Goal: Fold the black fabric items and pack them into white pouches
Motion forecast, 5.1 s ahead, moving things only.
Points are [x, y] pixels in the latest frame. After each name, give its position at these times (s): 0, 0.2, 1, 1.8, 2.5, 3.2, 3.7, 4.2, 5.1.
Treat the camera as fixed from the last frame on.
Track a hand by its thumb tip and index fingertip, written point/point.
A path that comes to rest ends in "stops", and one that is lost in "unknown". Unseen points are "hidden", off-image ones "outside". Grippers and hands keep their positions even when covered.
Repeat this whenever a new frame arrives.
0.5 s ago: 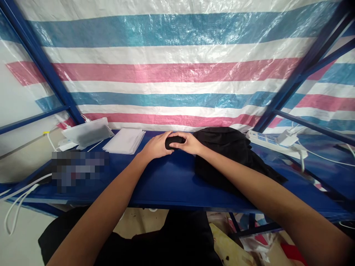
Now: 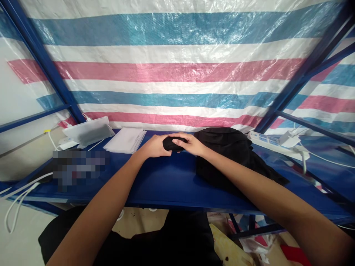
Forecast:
rolled black fabric item: [174, 143] [174, 144] [174, 139] [175, 142] [172, 135] [175, 137] [174, 138] [174, 138] [169, 135]
translucent white pouch: hidden hidden hidden hidden hidden hidden [127, 140] [131, 135] [154, 130]
left hand: [171, 152]/[175, 140] [170, 153]/[172, 131] [172, 147]/[174, 132] [172, 140]/[175, 135] [142, 129]/[142, 127] [130, 138]/[130, 131] [134, 134]/[136, 131] [132, 134]/[139, 133] [155, 141]/[161, 127]
right hand: [174, 141]/[169, 136] [173, 143]/[169, 137] [176, 148]/[172, 134] [177, 139]/[176, 135] [177, 136]/[176, 133] [177, 137]/[177, 133] [176, 138]/[176, 133] [176, 139]/[176, 133] [173, 145]/[165, 140]

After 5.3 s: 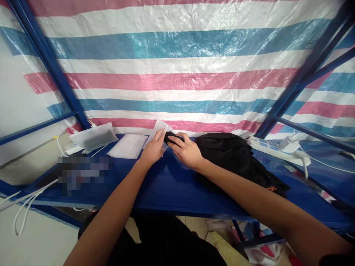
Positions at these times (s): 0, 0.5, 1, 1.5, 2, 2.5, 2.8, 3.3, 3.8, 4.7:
rolled black fabric item: [174, 140] [176, 141] [177, 147] [169, 153] [177, 145] [178, 147] [176, 143] [172, 139] [168, 139] hidden
translucent white pouch: [158, 136] [168, 140] [167, 144] [162, 147] [173, 143] [175, 144] [172, 144] [171, 137] stops
left hand: [160, 148]/[168, 132] [158, 133]/[163, 132] [165, 134]/[169, 137] [163, 137]/[166, 141] [174, 154]/[172, 142] [173, 147]/[173, 150] [169, 144]/[171, 146] [165, 141]/[165, 142] [162, 141]/[166, 131] [154, 132]/[153, 132]
right hand: [173, 149]/[166, 145] [176, 145]/[170, 141] [177, 147]/[171, 148] [173, 158]/[163, 150] [181, 148]/[172, 142] [180, 147]/[176, 146] [178, 147]/[172, 141] [180, 143]/[173, 138] [180, 141]/[179, 141] [188, 131]/[189, 133]

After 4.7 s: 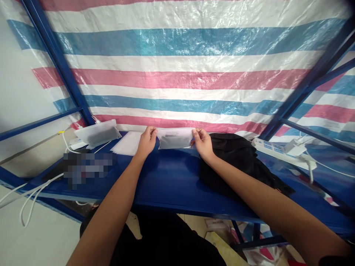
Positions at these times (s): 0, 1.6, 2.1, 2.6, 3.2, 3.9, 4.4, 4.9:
translucent white pouch: [176, 138] [102, 137] stops
black fabric item with orange logo: hidden [231, 167] [231, 167] [237, 164] [213, 165] [177, 164] [174, 162] [169, 165]
stack of flat white pouches: [129, 143] [140, 145] [141, 143] [139, 142] [134, 142] stops
left hand: [158, 131]/[157, 131] [161, 146]/[165, 141] [156, 144]/[157, 143] [154, 142]/[154, 141] [158, 134]/[160, 134] [163, 140]/[167, 136] [209, 180]/[210, 178] [162, 164]/[159, 169]
right hand: [193, 130]/[193, 133] [117, 126]/[118, 124] [177, 143]/[175, 137] [203, 150]/[204, 142] [193, 140]/[186, 133] [191, 140]/[193, 137] [191, 141]/[193, 136] [168, 136]/[164, 129]

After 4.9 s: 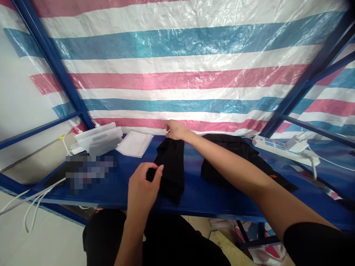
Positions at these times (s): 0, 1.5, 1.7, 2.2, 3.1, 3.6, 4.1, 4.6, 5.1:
black fabric item with orange logo: [169, 167] [165, 151] [165, 153] [171, 153] [172, 156] [173, 151] [177, 145] [176, 153] [175, 152]
left hand: [162, 167]/[160, 171] [165, 145]/[166, 140] [161, 139]/[161, 135] [175, 154]/[177, 146] [173, 156]/[169, 143] [180, 162]/[179, 156] [168, 140]/[170, 137] [170, 150]/[163, 138] [179, 168]/[178, 157]
right hand: [168, 137]/[163, 130] [179, 131]/[169, 137] [171, 145]/[171, 136] [171, 148]/[168, 137] [175, 171]/[168, 150] [184, 161]/[181, 160] [184, 140]/[185, 127] [182, 154]/[180, 146] [182, 160]/[177, 158]

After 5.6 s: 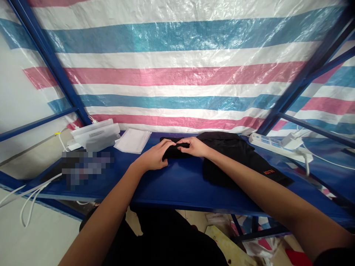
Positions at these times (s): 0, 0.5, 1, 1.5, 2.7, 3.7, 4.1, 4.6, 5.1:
left hand: [166, 159]/[177, 147] [169, 152]/[171, 153] [168, 147]/[164, 148] [170, 154]/[169, 155] [170, 152]/[173, 151] [171, 153]/[174, 148] [173, 148]/[172, 148] [174, 156]/[178, 144] [173, 153]/[175, 144]
right hand: [179, 149]/[175, 146] [179, 151]/[174, 151] [180, 154]/[171, 151] [181, 154]/[171, 153] [179, 145]/[177, 147] [180, 153]/[177, 148] [180, 147]/[178, 148] [179, 145]/[180, 149] [182, 153]/[177, 144]

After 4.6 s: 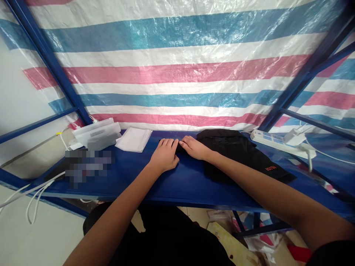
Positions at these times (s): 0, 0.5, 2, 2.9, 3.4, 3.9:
black fabric item with orange logo: [179, 146] [179, 145] [179, 143] [181, 138] stops
left hand: [176, 154]/[179, 142] [174, 151]/[176, 142] [168, 148]/[172, 137] [135, 136]/[133, 133] [146, 139]/[142, 136] [147, 140]/[143, 137]
right hand: [180, 143]/[181, 147] [183, 151]/[178, 142] [182, 146]/[179, 138] [186, 140]/[185, 134] stops

